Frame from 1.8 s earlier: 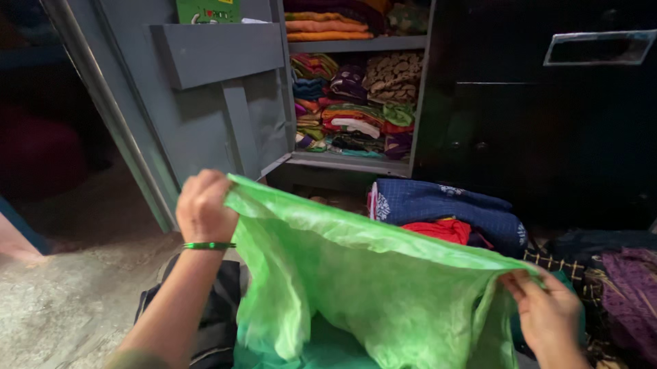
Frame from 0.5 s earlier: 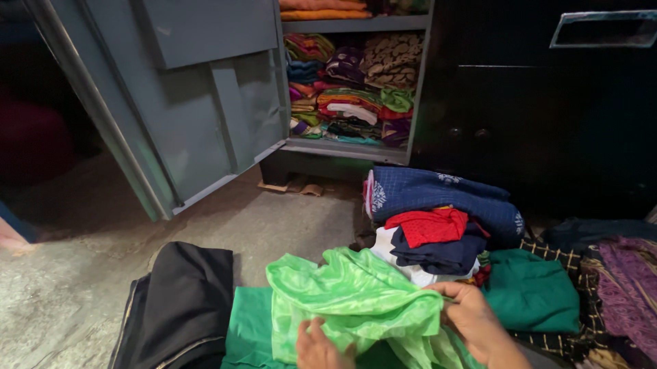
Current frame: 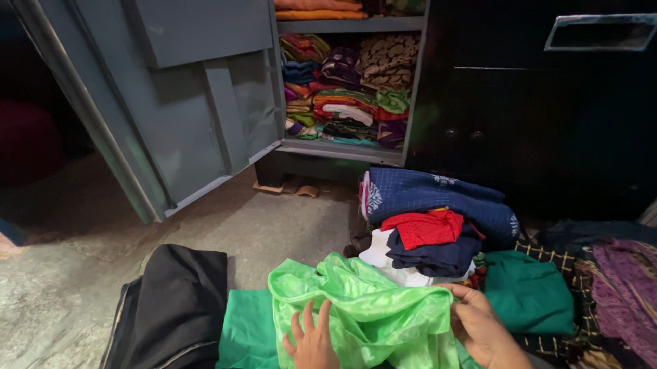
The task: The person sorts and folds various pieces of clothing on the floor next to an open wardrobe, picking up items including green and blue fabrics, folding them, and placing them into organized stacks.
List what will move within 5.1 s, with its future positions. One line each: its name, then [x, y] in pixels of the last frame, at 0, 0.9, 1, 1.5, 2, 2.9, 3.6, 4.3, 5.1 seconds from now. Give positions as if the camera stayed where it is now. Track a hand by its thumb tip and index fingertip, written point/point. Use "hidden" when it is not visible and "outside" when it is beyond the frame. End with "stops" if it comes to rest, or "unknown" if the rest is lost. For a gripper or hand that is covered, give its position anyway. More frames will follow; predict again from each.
light green mottled cloth: [361, 313] [332, 285] [296, 275] [301, 302] [341, 300] [345, 309] [367, 322] [371, 331] [303, 199]
left hand: [328, 344]/[326, 301] [247, 227]/[247, 212] [210, 222]/[212, 205] [192, 282]/[196, 276] [382, 324]/[395, 311] [378, 367]/[358, 325] [226, 344]/[228, 328] [278, 363]/[286, 357] [146, 269]/[140, 237]
right hand: [439, 300]/[430, 291] [411, 317]/[405, 303] [378, 335]/[374, 328] [390, 351]/[375, 333] [419, 330]/[408, 328] [405, 328]/[384, 310] [489, 279]/[482, 264] [453, 302]/[442, 298] [453, 168]/[448, 156]

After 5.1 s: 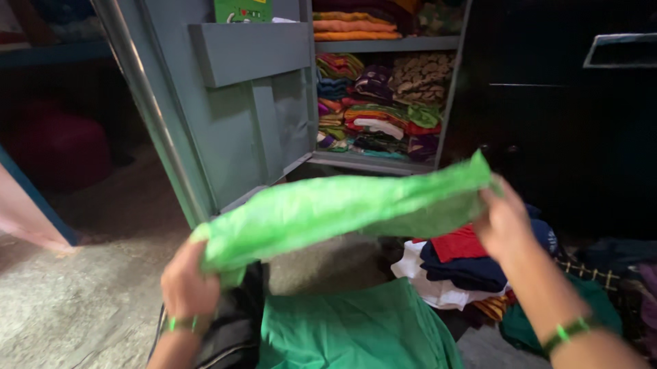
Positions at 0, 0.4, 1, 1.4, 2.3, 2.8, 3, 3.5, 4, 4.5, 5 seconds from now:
light green mottled cloth: [344, 210] [348, 317] [343, 322] [340, 329] [378, 339] [334, 343] [336, 341] [337, 342] [353, 338] [360, 333] [365, 329]
left hand: [208, 267]/[206, 239] [214, 338]/[221, 320] [247, 317]/[225, 290] [259, 343]/[220, 322] [256, 362]/[248, 366] outside/[264, 353] outside/[259, 341] outside/[261, 355] [311, 338]/[300, 332] [358, 359]/[360, 350] [347, 360]/[331, 335]
right hand: [482, 185]/[478, 174] [473, 326]/[464, 324] [445, 295]/[447, 276] [443, 330]/[465, 312] [498, 322]/[505, 310] [353, 340]/[360, 300] [365, 359]/[371, 324] outside/[351, 352] outside [395, 346]/[396, 343] outside/[358, 350]

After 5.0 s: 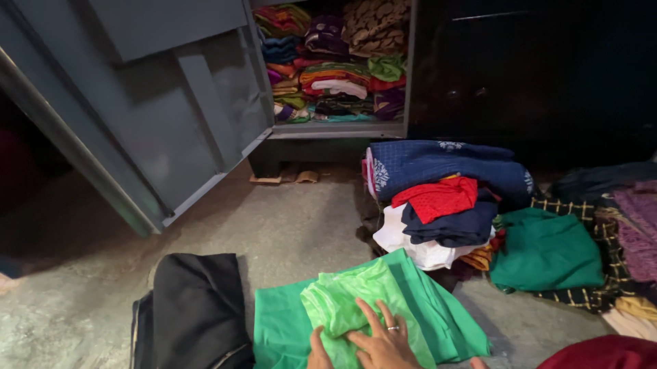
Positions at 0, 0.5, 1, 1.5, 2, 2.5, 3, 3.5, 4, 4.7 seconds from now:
light green mottled cloth: [354, 307] [357, 311] [352, 309] [331, 309] [351, 320] [370, 317] [423, 306] stops
plain sea-green cloth: [426, 313] [426, 313] [426, 313] [426, 313] [426, 313] [314, 331] [267, 341] [301, 327] [309, 331] [319, 324]
left hand: [340, 342]/[319, 320] [347, 343]/[344, 320] [375, 350]/[368, 327] [323, 328]/[306, 324] [339, 337]/[330, 324] [286, 346]/[260, 342] [208, 343]/[195, 330] [329, 344]/[317, 318] outside/[312, 328] [355, 349]/[355, 329]
right hand: [361, 357]/[349, 337] [387, 327]/[396, 289] [379, 331]/[383, 303] [338, 347]/[332, 330] [360, 343]/[360, 324] [379, 327]/[382, 299] [436, 303]/[437, 281] [388, 328]/[396, 325] [369, 330]/[379, 325] [342, 305]/[352, 272]

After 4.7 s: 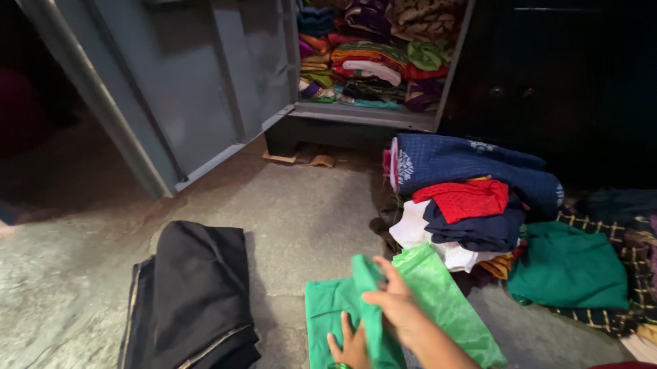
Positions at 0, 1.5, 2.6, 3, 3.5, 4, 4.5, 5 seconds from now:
light green mottled cloth: [447, 304] [447, 304] [390, 306] [416, 314] [419, 316] [430, 310] [420, 306] [445, 304]
plain sea-green cloth: [349, 313] [347, 309] [334, 319] [309, 312] [292, 309] [334, 307] [341, 323] [339, 325]
left hand: [371, 340]/[371, 320] [350, 332]/[338, 298] [327, 335]/[317, 329] [300, 318]/[288, 311] [281, 304]/[269, 293] [312, 300]/[319, 279] [323, 337]/[312, 328] [320, 337]/[310, 325]
right hand: [368, 294]/[378, 261] [360, 351]/[363, 311] [397, 326]/[398, 309] [463, 309]/[474, 288] [403, 333]/[410, 315] [398, 338]/[391, 319] [409, 366]/[391, 323] [553, 303]/[513, 279]

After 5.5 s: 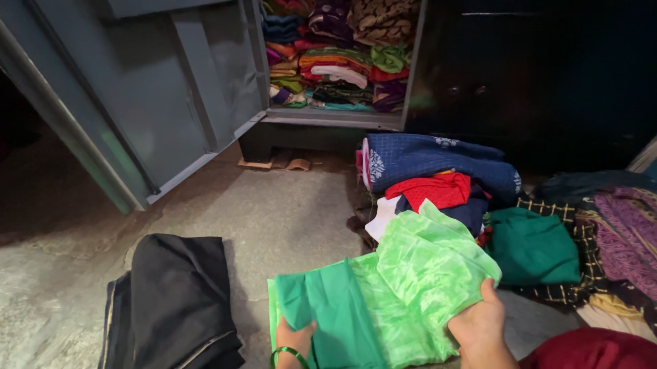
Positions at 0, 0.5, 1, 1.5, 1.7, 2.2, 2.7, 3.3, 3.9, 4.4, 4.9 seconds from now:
light green mottled cloth: [411, 292] [373, 297] [340, 314] [336, 305] [322, 306] [315, 301] [308, 302] [316, 294] [310, 314] [316, 306] [298, 225]
left hand: [316, 321]/[305, 308] [287, 303]/[297, 310] [297, 320]/[283, 323] [368, 344]/[345, 311] [358, 334]/[339, 313] [314, 316]/[298, 304] [301, 312]/[284, 276] [322, 295]/[344, 297] [301, 323]/[281, 310] [298, 307]/[275, 297] [311, 303]/[294, 282]
right hand: [490, 275]/[458, 260] [369, 292]/[355, 293] [378, 307]/[375, 303] [389, 321]/[395, 308] [363, 316]/[360, 299] [328, 345]/[319, 325] [333, 345]/[324, 312] [350, 332]/[340, 299] [330, 349]/[337, 310] [323, 353]/[342, 307] [318, 243]/[324, 230]

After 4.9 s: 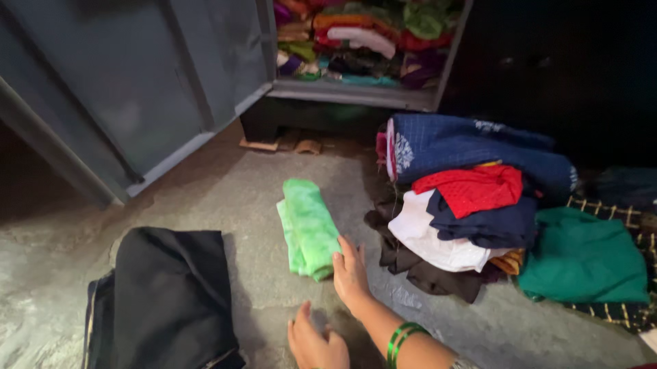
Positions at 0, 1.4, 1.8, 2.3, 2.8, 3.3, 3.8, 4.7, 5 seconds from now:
dark green blouse: [583, 258] [573, 268] [346, 342] [400, 315] [368, 325] [384, 329] [381, 330] [365, 322] [363, 336]
left hand: [326, 331]/[305, 305] outside/[341, 334] [333, 359]/[294, 329] [339, 363]/[279, 339] [343, 358]/[321, 327] outside/[340, 331] [373, 359]/[335, 341] [291, 328]/[282, 313] [276, 354]/[248, 345]
right hand: [335, 254]/[342, 236] [528, 311]/[524, 292] outside [491, 334]/[490, 300] outside/[432, 351] outside/[424, 332] outside [507, 355]/[487, 310] [461, 340]/[468, 316]

